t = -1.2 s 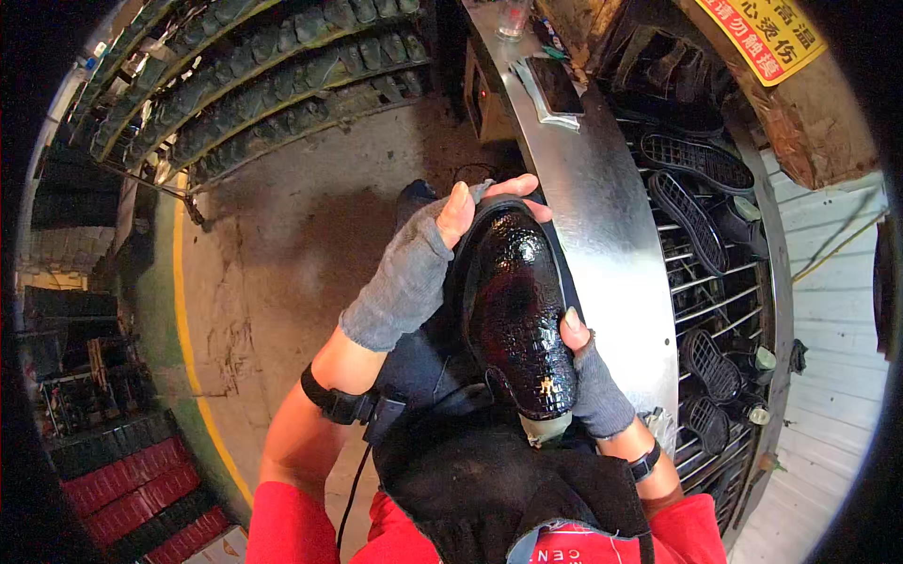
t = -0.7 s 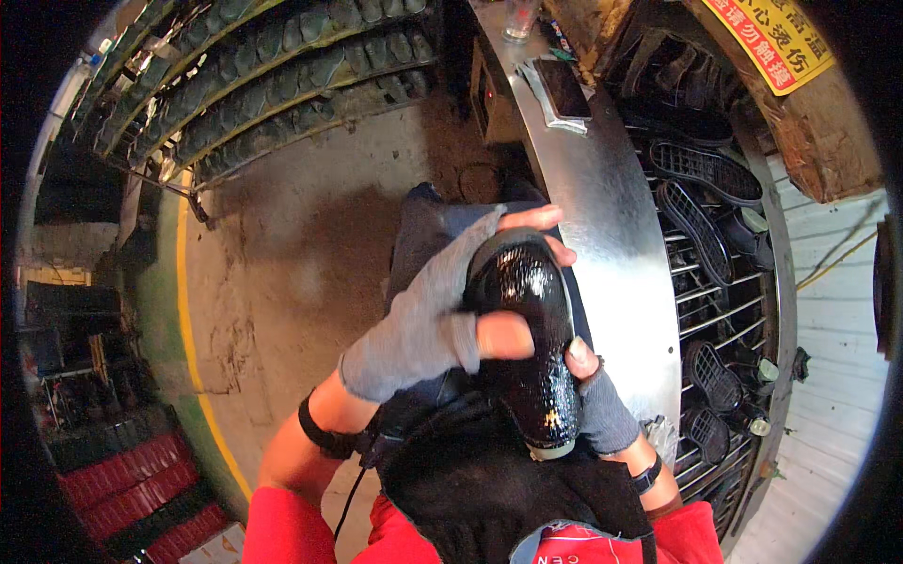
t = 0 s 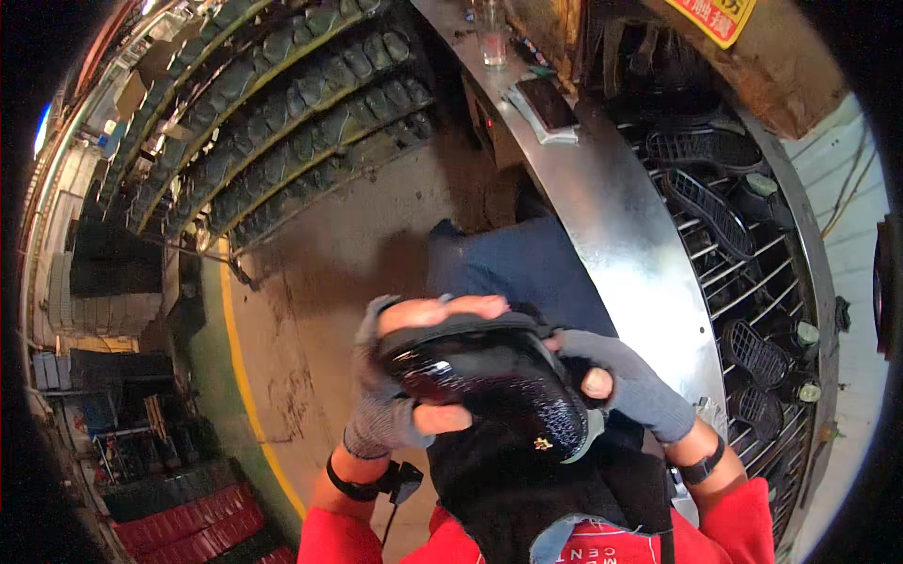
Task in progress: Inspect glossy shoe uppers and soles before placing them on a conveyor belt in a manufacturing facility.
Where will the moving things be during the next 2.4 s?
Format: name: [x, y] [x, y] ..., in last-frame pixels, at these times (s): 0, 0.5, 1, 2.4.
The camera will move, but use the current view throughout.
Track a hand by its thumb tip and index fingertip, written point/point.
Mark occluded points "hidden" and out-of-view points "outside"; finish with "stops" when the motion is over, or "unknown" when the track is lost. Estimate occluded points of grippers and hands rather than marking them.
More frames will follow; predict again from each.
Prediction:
glossy black shoe with sole: [487, 384] [611, 330] [589, 337] [560, 389]
left hand: [472, 431]/[442, 302] [577, 342]/[569, 238] [558, 334]/[559, 291] [517, 310]/[545, 319]
right hand: [579, 374]/[555, 348] [642, 339]/[634, 261] [581, 386]/[591, 306] [639, 354]/[575, 347]

